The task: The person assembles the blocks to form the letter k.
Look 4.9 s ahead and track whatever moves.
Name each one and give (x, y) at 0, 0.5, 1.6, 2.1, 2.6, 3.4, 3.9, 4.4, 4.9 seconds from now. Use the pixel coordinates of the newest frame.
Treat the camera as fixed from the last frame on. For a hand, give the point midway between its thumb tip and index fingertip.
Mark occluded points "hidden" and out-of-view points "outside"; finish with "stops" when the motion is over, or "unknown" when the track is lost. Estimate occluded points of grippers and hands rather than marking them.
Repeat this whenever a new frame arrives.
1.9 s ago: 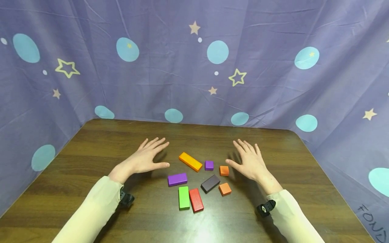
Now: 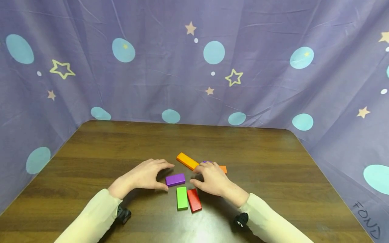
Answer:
right hand: (188, 177) (180, 182) (176, 180) (175, 178) stops

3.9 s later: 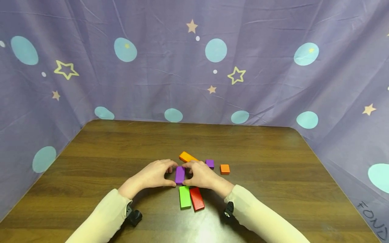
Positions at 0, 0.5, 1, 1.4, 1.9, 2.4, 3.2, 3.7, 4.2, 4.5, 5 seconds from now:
right hand: (178, 174) (179, 174) (179, 175) (180, 175) (182, 191) (183, 198) (181, 197) stops

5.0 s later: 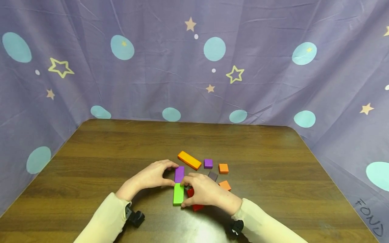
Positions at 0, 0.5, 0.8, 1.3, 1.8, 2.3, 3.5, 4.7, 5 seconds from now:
right hand: (177, 196) (178, 195) (179, 193) (185, 177) (189, 166) (189, 163) (188, 162) stops

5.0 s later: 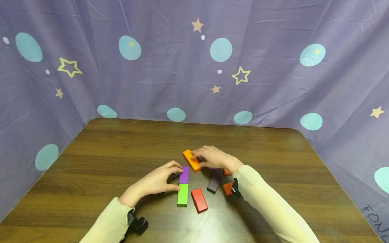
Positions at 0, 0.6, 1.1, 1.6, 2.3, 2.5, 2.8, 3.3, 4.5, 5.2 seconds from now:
right hand: (190, 163) (189, 161) (188, 158) (186, 158) (187, 159) (187, 159) (187, 158) (186, 158) (183, 158) (182, 158)

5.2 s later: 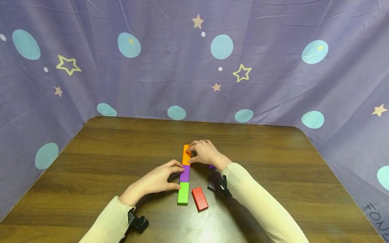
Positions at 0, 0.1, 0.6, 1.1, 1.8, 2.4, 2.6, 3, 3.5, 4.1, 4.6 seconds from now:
small purple square block: (212, 167) (212, 167) (212, 167) (212, 167) (212, 167) (212, 167) (213, 163) (213, 163) (213, 163) (211, 162) (207, 159)
right hand: (183, 157) (183, 157) (183, 157) (183, 157) (197, 154) (204, 160) (206, 162) (208, 163) (209, 163) (207, 162) (203, 159)

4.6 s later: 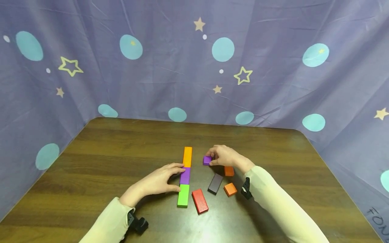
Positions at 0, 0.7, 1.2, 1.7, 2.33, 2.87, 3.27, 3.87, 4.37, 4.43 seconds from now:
small purple square block: (207, 161) (203, 157) (201, 153) (200, 150) (199, 147) (197, 147) (197, 147) (196, 146) stops
right hand: (203, 161) (200, 156) (198, 153) (198, 151) (196, 148) (194, 147) (195, 146) (194, 146) stops

